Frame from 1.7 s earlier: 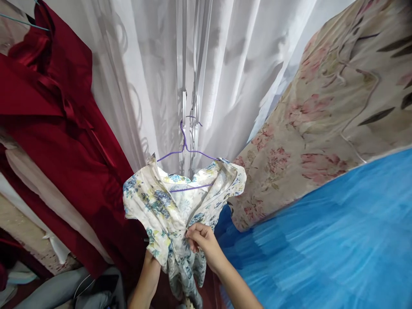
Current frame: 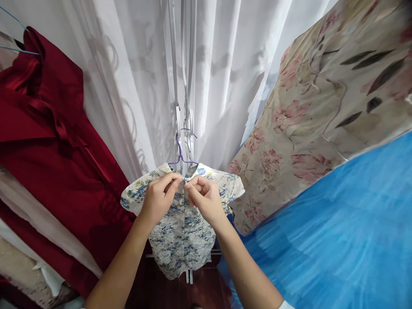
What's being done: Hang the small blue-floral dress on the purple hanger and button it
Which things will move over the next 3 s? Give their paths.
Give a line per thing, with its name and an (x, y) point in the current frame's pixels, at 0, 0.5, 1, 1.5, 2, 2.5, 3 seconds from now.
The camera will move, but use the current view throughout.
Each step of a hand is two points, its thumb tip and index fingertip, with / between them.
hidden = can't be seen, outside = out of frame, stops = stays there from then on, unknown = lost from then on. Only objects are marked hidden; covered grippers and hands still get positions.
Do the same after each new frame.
small blue-floral dress: (182, 215) (183, 205) (202, 253) (223, 254) (191, 225) (174, 205) (177, 210)
right hand: (186, 184)/(189, 191) (177, 224)/(182, 227) (193, 258)/(192, 243) (248, 216)/(242, 219) (206, 171)/(205, 176) (205, 175)/(205, 179) (223, 181)/(214, 184)

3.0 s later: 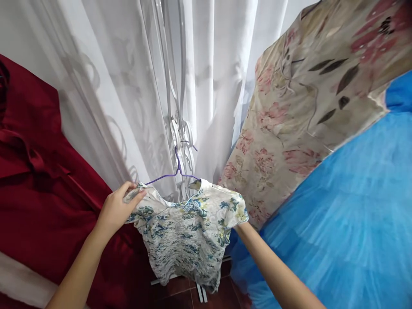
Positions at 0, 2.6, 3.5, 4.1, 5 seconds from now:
small blue-floral dress: (187, 230) (178, 239) (207, 220) (190, 223) (191, 232)
left hand: (144, 194)/(138, 192) (160, 287)/(166, 281) (208, 256)/(209, 261) (201, 247)/(197, 239) (192, 198)/(193, 200)
right hand: (227, 188)/(218, 193) (192, 242)/(193, 246) (203, 220)/(205, 222) (203, 206)/(203, 210) (195, 198)/(200, 204)

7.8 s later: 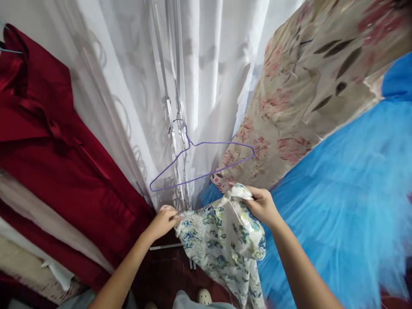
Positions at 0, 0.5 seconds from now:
small blue-floral dress: (224, 240) (181, 213)
left hand: (183, 216)/(179, 222) (144, 176)/(153, 174)

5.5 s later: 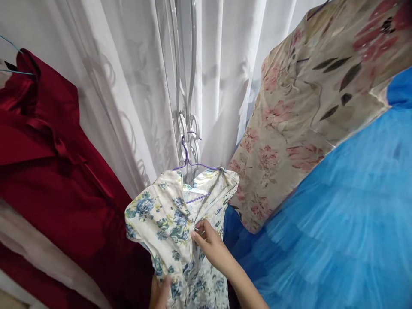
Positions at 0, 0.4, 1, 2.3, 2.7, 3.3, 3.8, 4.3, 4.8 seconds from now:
small blue-floral dress: (182, 236) (174, 234) (192, 219) (198, 219) (193, 213) (220, 253) (261, 267) (251, 249) (228, 228)
right hand: (193, 234)/(195, 233) (187, 236)/(195, 249) (195, 238)/(199, 244) (201, 187)/(205, 194) (199, 209)/(205, 214) (209, 249)/(208, 240) (268, 230)/(270, 242) (261, 222)/(256, 226) (238, 167)/(235, 170)

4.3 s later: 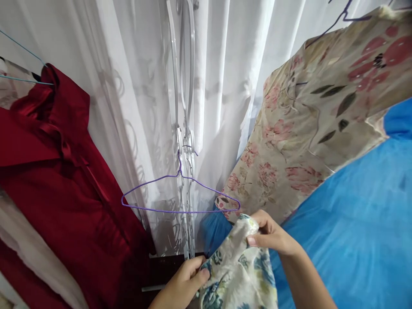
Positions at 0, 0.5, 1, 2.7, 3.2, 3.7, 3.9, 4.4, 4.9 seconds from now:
small blue-floral dress: (237, 270) (215, 244) (193, 242) (160, 276) (194, 245) (174, 243) (172, 242) (182, 233) (194, 227)
purple wire hanger: (180, 189) (180, 189) (180, 189) (174, 222) (200, 183) (189, 187) stops
left hand: (211, 275)/(218, 274) (179, 256)/(173, 272) (139, 236)/(138, 234) (217, 214)/(223, 218) unknown
right hand: (248, 242)/(244, 245) (232, 181)/(230, 183) (212, 191)/(207, 191) (238, 233)/(227, 227) (264, 206)/(256, 204) (249, 235)/(245, 231) (190, 246)/(193, 251) (187, 247)/(187, 259) (194, 188)/(190, 195)

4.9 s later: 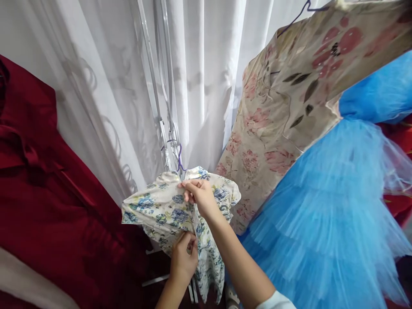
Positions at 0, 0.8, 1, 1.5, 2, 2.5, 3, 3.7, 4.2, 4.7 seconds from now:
small blue-floral dress: (185, 219) (178, 215) (180, 212) (206, 259) (221, 248) (189, 232) (174, 216) (185, 234) (190, 221) (189, 223)
purple wire hanger: (182, 172) (182, 172) (182, 172) (182, 172) (182, 172) (182, 172) (182, 172) (181, 181) (187, 166) (189, 167)
left hand: (195, 243)/(197, 249) (139, 174)/(142, 173) (108, 202)/(110, 203) (195, 231)/(197, 238) (199, 249)/(201, 248) (153, 236)/(150, 238) (112, 188)/(118, 188) (151, 186)/(150, 182) (161, 179)/(154, 187) (165, 173)/(157, 181)
right hand: (183, 181)/(179, 189) (185, 199)/(185, 207) (178, 217)/(178, 225) (197, 252)/(196, 237) (228, 212)/(223, 215) (200, 180)/(192, 177) (202, 176)/(195, 172) (209, 176)/(201, 171) (207, 167)/(200, 167) (213, 175)/(205, 175)

